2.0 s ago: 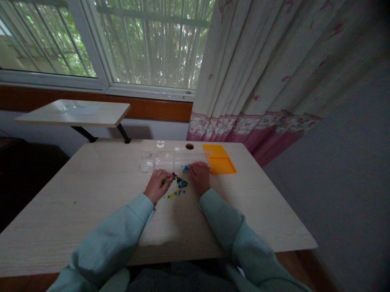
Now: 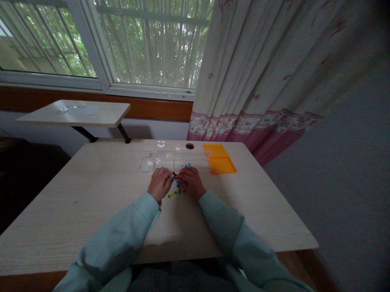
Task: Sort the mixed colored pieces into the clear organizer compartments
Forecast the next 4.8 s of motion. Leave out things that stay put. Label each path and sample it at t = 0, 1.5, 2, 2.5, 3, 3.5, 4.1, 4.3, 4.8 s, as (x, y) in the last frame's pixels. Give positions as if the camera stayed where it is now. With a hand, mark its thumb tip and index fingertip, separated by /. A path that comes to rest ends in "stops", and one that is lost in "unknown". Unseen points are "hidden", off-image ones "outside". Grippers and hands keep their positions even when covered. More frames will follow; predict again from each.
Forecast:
small blue bead: hidden hidden hidden (178, 183) (176, 179) (174, 176) (186, 169) hidden hidden
left hand: (173, 176)/(173, 178) (175, 185)/(180, 182) (177, 187)/(181, 183) (178, 187)/(178, 184) (177, 181)/(175, 181) (174, 176)/(173, 179) (173, 175)/(175, 178) (174, 176)/(175, 179) (175, 178)/(177, 178)
right hand: (177, 180)/(175, 178) (191, 166)/(188, 165) (190, 166)/(188, 166) (190, 166)/(188, 167) (187, 169)/(185, 168) (176, 180)/(175, 177) (186, 169)/(186, 169) (191, 165)/(190, 166) (191, 166)/(190, 166)

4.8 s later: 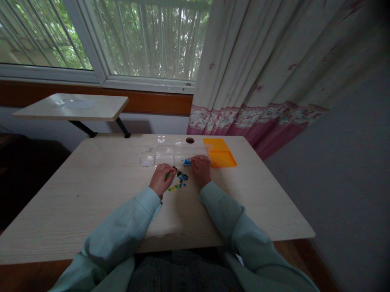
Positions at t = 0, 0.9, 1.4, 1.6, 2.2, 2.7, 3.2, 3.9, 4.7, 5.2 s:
small blue bead: hidden hidden hidden hidden hidden hidden hidden (178, 177) (175, 169) (175, 171)
left hand: (175, 172)/(177, 172) (178, 180)/(178, 177) (176, 173)/(175, 174) (172, 170)/(172, 172) (172, 170)/(172, 173) (172, 170)/(173, 172) (176, 175)/(176, 173) (177, 178)/(176, 177) (174, 169)/(174, 174) (174, 169)/(175, 174)
right hand: (191, 160)/(190, 160) (191, 160)/(189, 161) (190, 161)/(189, 161) (183, 167)/(181, 166) (179, 171)/(178, 170) (191, 159)/(192, 159) (192, 158)/(191, 160) (191, 159)/(191, 161) (177, 173)/(174, 171) (178, 173)/(176, 171)

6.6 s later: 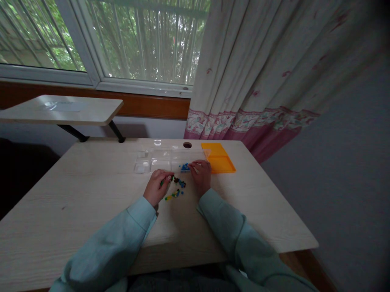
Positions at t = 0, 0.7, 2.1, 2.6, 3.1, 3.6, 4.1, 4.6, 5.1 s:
small blue bead: hidden hidden (175, 185) (171, 177) (172, 179) (188, 166) hidden hidden hidden
left hand: (170, 177)/(175, 174) (178, 190)/(182, 184) (176, 185)/(175, 185) (172, 178)/(172, 180) (171, 178)/(172, 180) (171, 178)/(174, 176) (174, 183)/(177, 180) (180, 195)/(180, 189) (174, 184)/(174, 181)
right hand: (190, 166)/(188, 165) (190, 166)/(189, 165) (187, 167)/(186, 167) (177, 180)/(174, 175) (176, 180)/(174, 179) (189, 166)/(188, 165) stops

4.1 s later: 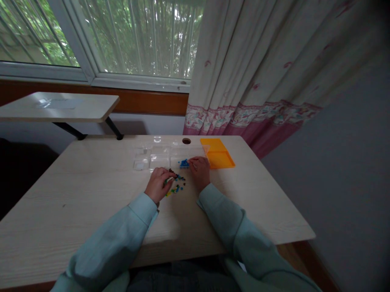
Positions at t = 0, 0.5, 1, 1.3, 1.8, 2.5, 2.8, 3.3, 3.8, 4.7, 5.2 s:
small blue bead: hidden hidden hidden hidden (176, 183) (171, 174) (172, 174) (187, 163) hidden hidden hidden
left hand: (173, 180)/(176, 176) (180, 191)/(180, 185) (173, 180)/(173, 177) (177, 188)/(176, 182) (176, 185)/(175, 183) (170, 173)/(170, 175) (170, 174)/(170, 175) (168, 172)/(169, 174) (169, 173)/(170, 175) (177, 186)/(176, 181) (176, 183)/(175, 183)
right hand: (189, 162)/(188, 161) (189, 162)/(187, 162) (188, 162)/(187, 162) (188, 162)/(187, 162) (188, 162)/(187, 163) (174, 180)/(172, 175) (174, 178)/(173, 177) (188, 162)/(187, 162) stops

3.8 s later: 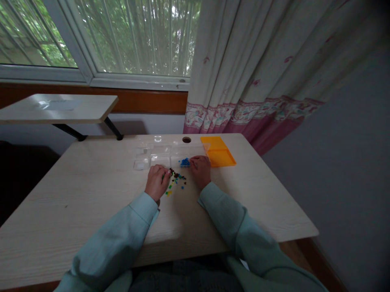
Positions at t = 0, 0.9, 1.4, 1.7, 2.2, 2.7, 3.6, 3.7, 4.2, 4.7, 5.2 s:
small blue bead: hidden hidden (177, 179) (173, 176) (174, 173) (173, 172) (189, 160) hidden hidden hidden hidden
left hand: (169, 172)/(170, 174) (178, 185)/(177, 180) (177, 182)/(176, 182) (174, 176)/(174, 177) (172, 172)/(172, 172) (170, 173)/(172, 168) (172, 174)/(174, 168) (172, 174)/(174, 168) (172, 174)/(174, 169) (178, 182)/(178, 177) (177, 183)/(177, 179)
right hand: (190, 161)/(189, 161) (189, 161)/(188, 161) (189, 161)/(188, 161) (185, 165)/(183, 164) (176, 176)/(174, 174) (175, 177)/(172, 175) (190, 160)/(189, 160) stops

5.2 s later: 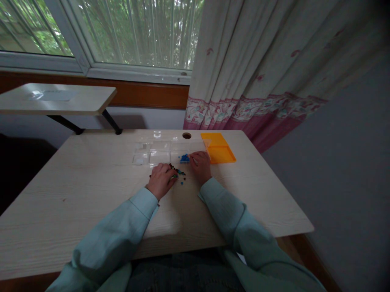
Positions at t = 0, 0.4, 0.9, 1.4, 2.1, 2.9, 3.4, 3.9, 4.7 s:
small blue bead: hidden (178, 177) (174, 170) (171, 167) (176, 166) hidden hidden hidden hidden
left hand: (177, 178)/(177, 175) (178, 178)/(177, 177) (174, 170)/(174, 172) (170, 168)/(169, 162) (169, 168)/(170, 162) (169, 169)/(173, 165) (176, 177)/(180, 171) (176, 177)/(178, 171) (171, 175)/(175, 171)
right hand: (189, 157)/(188, 157) (189, 157)/(187, 157) (187, 159)/(185, 159) (176, 172)/(173, 168) (178, 167)/(177, 166) (190, 156)/(189, 156) stops

